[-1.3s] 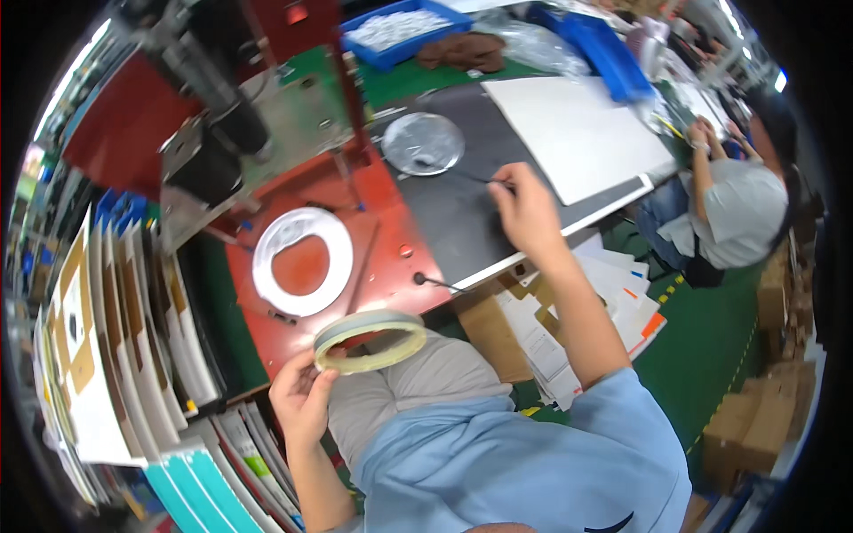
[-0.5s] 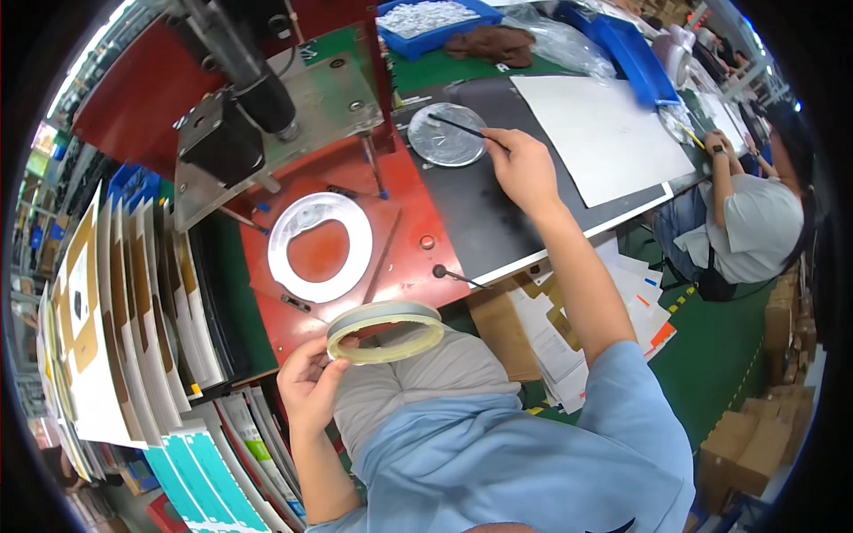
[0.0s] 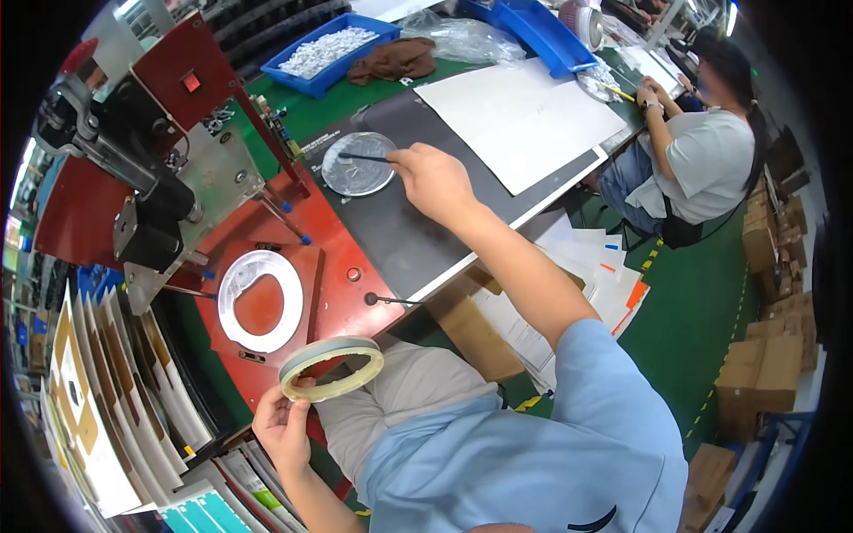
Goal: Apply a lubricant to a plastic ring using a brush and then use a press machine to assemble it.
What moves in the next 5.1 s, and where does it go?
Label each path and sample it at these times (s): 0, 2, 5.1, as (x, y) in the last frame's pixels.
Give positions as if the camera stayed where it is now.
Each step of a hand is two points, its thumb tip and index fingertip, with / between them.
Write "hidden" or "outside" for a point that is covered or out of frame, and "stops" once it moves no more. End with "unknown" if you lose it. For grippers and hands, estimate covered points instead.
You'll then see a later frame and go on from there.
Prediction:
black brush: (380, 159) (490, 364) (376, 213)
yellowish toothed ring: (332, 369) (379, 411) (243, 291)
left hand: (304, 398)/(291, 380) (346, 428)/(348, 414) (274, 304)/(244, 290)
right hand: (397, 167)/(392, 160) (522, 340)/(477, 327) (396, 12)/outside

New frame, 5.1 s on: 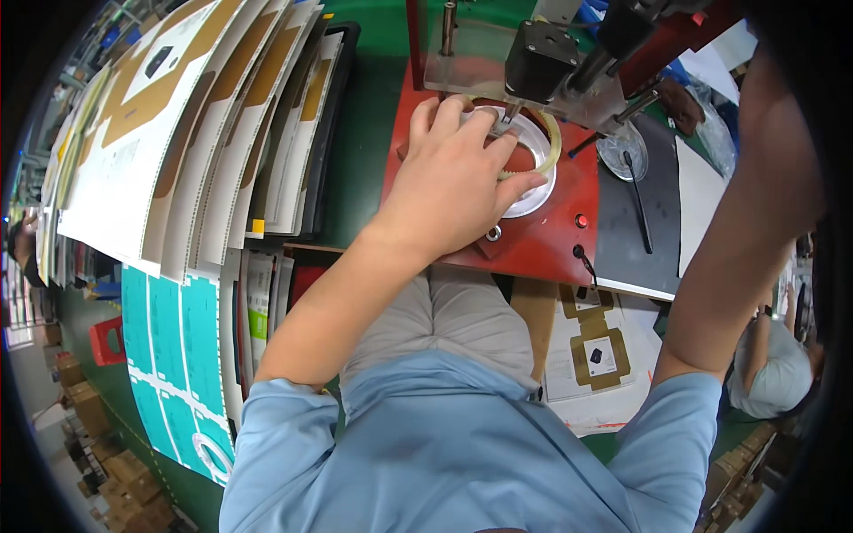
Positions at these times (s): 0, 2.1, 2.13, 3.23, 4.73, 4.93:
yellowish toothed ring: (513, 140) (537, 146) (537, 146) (534, 151) (531, 166) (532, 166)
left hand: (532, 183)/(512, 138) (517, 203)/(520, 188) (518, 200)/(521, 186) (480, 204)/(487, 194) (493, 150)/(493, 131) (486, 145)/(493, 129)
right hand: (760, 120)/(765, 108) (563, 197)/(556, 174) (564, 197)/(556, 175) (549, 204)/(541, 183) (531, 220)/(522, 199) (534, 225)/(518, 196)

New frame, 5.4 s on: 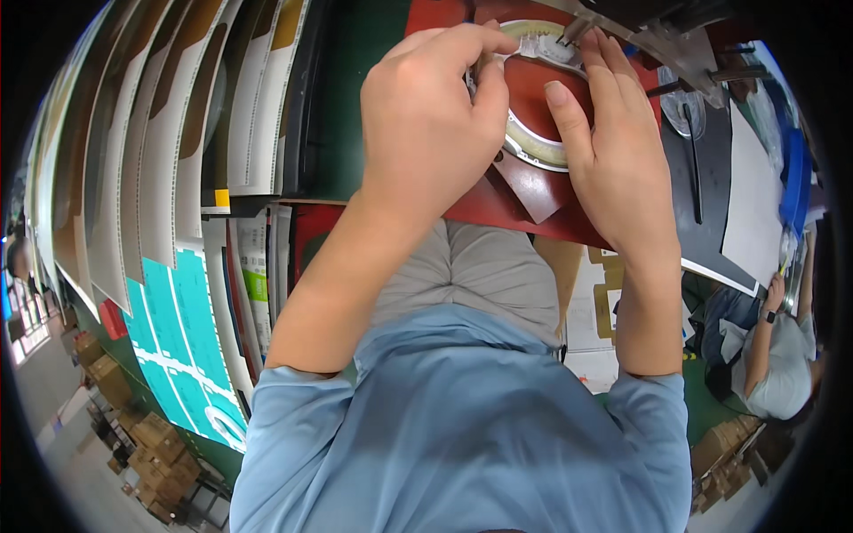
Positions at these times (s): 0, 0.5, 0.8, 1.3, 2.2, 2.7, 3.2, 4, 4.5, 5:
black brush: (696, 163) hidden hidden hidden (683, 155) (688, 111) (683, 100) (677, 215) (678, 229) (696, 141)
yellowish toothed ring: (540, 93) (601, 104) (569, 103) (542, 89) (586, 177) (584, 180) (592, 183) (693, 297) (698, 315) (689, 301)
white ring housing: (538, 97) (558, 96) (522, 92) (506, 79) (533, 155) (534, 164) (545, 168) (627, 254) (640, 274) (650, 280)
left hand: (493, 65)/(504, 54) (496, 64)/(484, 35) (472, 59)/(451, 37) (465, 50)/(430, 39) (432, 124)/(453, 123) (432, 129)/(450, 126) (435, 134)/(455, 128) (527, 216)/(530, 175) (529, 230)/(534, 186) (514, 233)/(516, 187)
right hand: (555, 88)/(586, 42) (672, 139)/(727, 110) unknown

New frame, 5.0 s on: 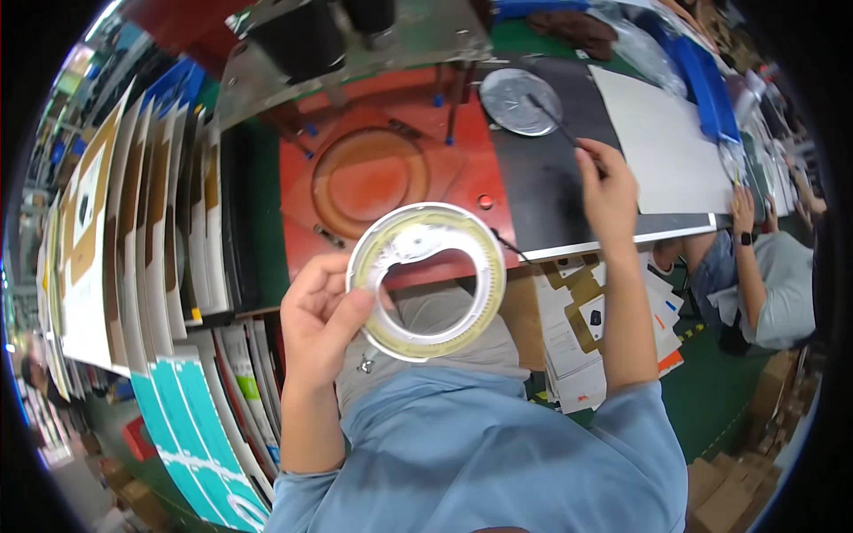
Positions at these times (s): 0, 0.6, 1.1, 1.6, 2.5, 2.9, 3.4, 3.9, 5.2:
black brush: (562, 129) (568, 155) stops
yellowish toothed ring: (425, 281) (585, 246) (676, 154) (643, 172) hidden hidden hidden hidden hidden
white ring housing: (425, 281) (585, 246) (675, 156) (643, 172) hidden hidden hidden hidden hidden
white ring housing: (249, 512) (249, 512) (249, 512) (249, 512) (248, 500) (198, 418) (373, 178) stops
yellowish toothed ring: hidden hidden hidden hidden hidden (53, 240) (53, 240) (56, 241) (320, 356)
left hand: (366, 291)/(366, 258) (467, 276)/(458, 239) (439, 323)/(441, 305) (262, 399)/(264, 391) (261, 498)/(254, 505) (174, 449)/(193, 426) (408, 231)/(395, 195) (39, 300)/(27, 291) (253, 402)/(209, 378)
right hand: (581, 154)/(584, 146) (575, 253)/(549, 239) (680, 161)/(664, 165) (489, 314)/(487, 322) (383, 357)/(385, 359) (381, 360)/(384, 361) (442, 276)/(432, 276) (422, 270)/(398, 221) (310, 392)/(308, 378)

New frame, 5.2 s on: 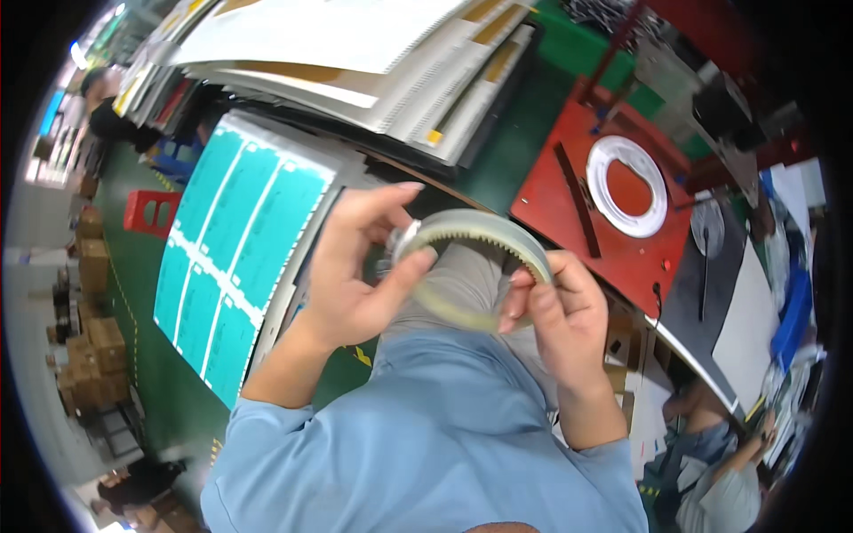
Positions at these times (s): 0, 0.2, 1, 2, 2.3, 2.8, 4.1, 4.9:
black brush: (705, 277) (705, 277) (700, 268) (717, 234) (718, 244) (693, 305) (674, 319) (675, 335)
yellowish toothed ring: (473, 269) (558, 303) (562, 261) (563, 260) (560, 262) (602, 311) (571, 331) (555, 327)
left hand: (422, 259)/(414, 200) (499, 300)/(522, 271) (548, 252)/(558, 227) (546, 254)/(559, 227) (543, 250)/(554, 226) (596, 249)/(634, 231) (570, 269)/(605, 250) (570, 319)/(604, 309)
right hand: (533, 292)/(517, 279) (605, 310)/(596, 300) (695, 287)/(701, 289) (714, 248)/(716, 246) (717, 263)/(719, 259) (695, 335)/(702, 314) (689, 369)/(700, 329) (700, 349)/(693, 335)

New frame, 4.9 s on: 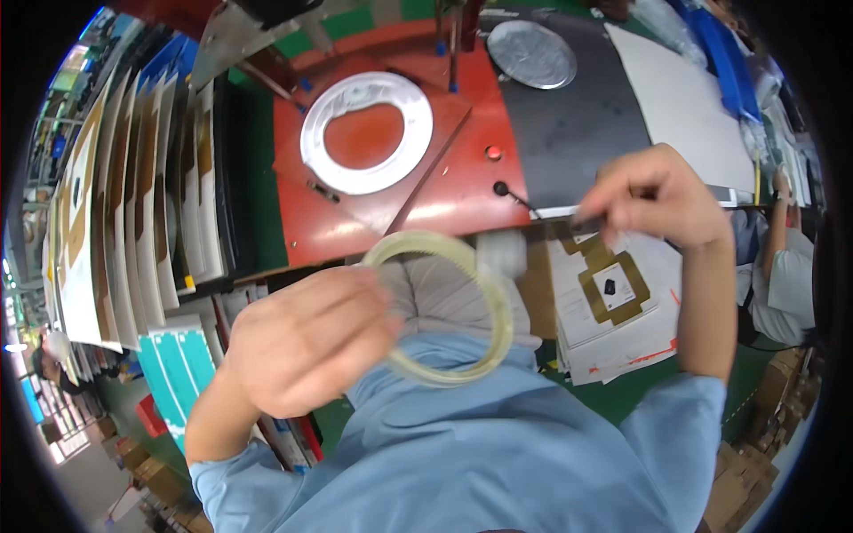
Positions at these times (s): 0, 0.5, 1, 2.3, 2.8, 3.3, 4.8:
black brush: (560, 231) (566, 96) (580, 109) stops
yellowish toothed ring: (435, 308) (352, 262) (378, 150) (349, 101) (363, 102) (372, 100) (373, 93)
left hand: (372, 342)/(384, 317) (278, 286)/(271, 254) (300, 180)/(284, 172) (371, 128)/(357, 104) (402, 136)/(371, 99) (398, 132)/(378, 98) (291, 204)/(273, 181)
right hand: (616, 218)/(593, 205) (573, 120)/(581, 109) (336, 243)/(352, 202) unknown

